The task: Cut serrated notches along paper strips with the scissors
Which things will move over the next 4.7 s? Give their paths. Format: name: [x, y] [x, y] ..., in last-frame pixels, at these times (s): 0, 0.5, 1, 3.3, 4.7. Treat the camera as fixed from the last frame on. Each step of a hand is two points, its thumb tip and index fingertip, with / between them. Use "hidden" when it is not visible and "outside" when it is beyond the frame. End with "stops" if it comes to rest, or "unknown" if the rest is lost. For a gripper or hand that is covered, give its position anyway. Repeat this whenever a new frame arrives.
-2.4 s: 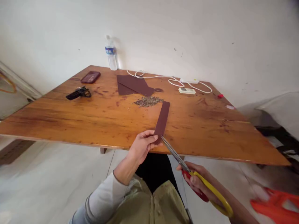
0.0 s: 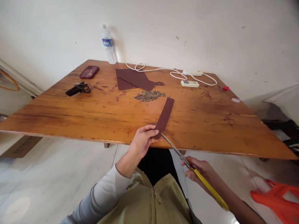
maroon paper strip: [164, 118] [162, 114] [162, 113] [163, 117] [157, 111]
scissors with yellow and red handles: [191, 168] [181, 171] [180, 173] hidden [178, 169]
right hand: [182, 169]/[182, 168] [174, 172]/[169, 165] [173, 170]/[168, 172] unknown

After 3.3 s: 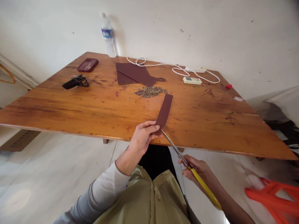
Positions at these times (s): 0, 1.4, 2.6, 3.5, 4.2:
maroon paper strip: [164, 114] [158, 107] [161, 110] [162, 114] [158, 110]
scissors with yellow and red handles: hidden [177, 167] [188, 164] [189, 166] [180, 168]

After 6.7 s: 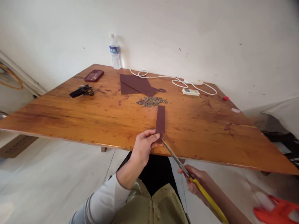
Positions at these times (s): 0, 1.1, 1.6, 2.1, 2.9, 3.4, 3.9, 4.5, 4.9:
scissors with yellow and red handles: [190, 178] [183, 180] [189, 180] [194, 179] [185, 180] [182, 182] [182, 180] [190, 179] [190, 179]
right hand: [183, 182]/[177, 177] [175, 181]/[173, 178] [181, 185]/[176, 176] [183, 182]/[181, 176] [185, 184]/[170, 176] [174, 182]/[170, 178] [177, 183]/[171, 177] [180, 185]/[176, 174] [181, 184]/[177, 175]

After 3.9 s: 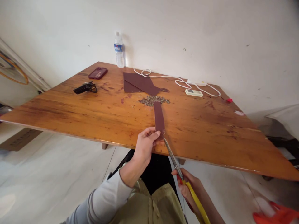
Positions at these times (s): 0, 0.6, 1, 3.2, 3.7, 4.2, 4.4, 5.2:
scissors with yellow and red handles: [183, 180] [190, 179] [191, 179] hidden [181, 178] [189, 177] [193, 176] [190, 179]
right hand: [178, 182]/[171, 176] [180, 184]/[176, 174] [181, 184]/[177, 175] unknown

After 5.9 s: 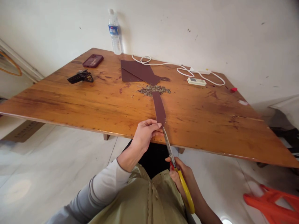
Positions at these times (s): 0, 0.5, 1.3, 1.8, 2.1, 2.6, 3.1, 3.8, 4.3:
maroon paper strip: [159, 109] [159, 109] [160, 109] [160, 110] [161, 110] [160, 108] [160, 107] [163, 98] [169, 94]
scissors with yellow and red handles: [176, 169] [177, 169] [188, 165] [189, 165] [188, 165] [178, 168] [174, 169] [188, 164] [196, 163]
left hand: [164, 124]/[159, 126] [164, 124]/[159, 126] [164, 124]/[159, 126] [163, 124]/[161, 127] [164, 125]/[160, 127] [166, 123]/[161, 127] [167, 121]/[163, 126] [167, 112]/[161, 114] [174, 108]/[166, 109]
right hand: [168, 169]/[165, 162] [169, 168]/[168, 165] [181, 168]/[178, 164] [179, 165]/[179, 164] [178, 166]/[179, 165] [172, 168]/[166, 163] [167, 168]/[164, 166] [189, 166]/[171, 162] [194, 168]/[176, 158]

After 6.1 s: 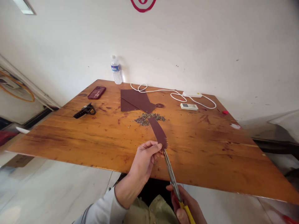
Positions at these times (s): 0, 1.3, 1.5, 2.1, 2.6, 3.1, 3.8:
scissors with yellow and red handles: [181, 203] [180, 202] [181, 200] [191, 204] [190, 204] [191, 203] [192, 201]
right hand: [177, 208]/[166, 189] [170, 198]/[168, 193] [174, 201]/[168, 188] [184, 206]/[174, 189] [184, 206]/[174, 191] [184, 203]/[175, 196] [182, 202]/[178, 197]

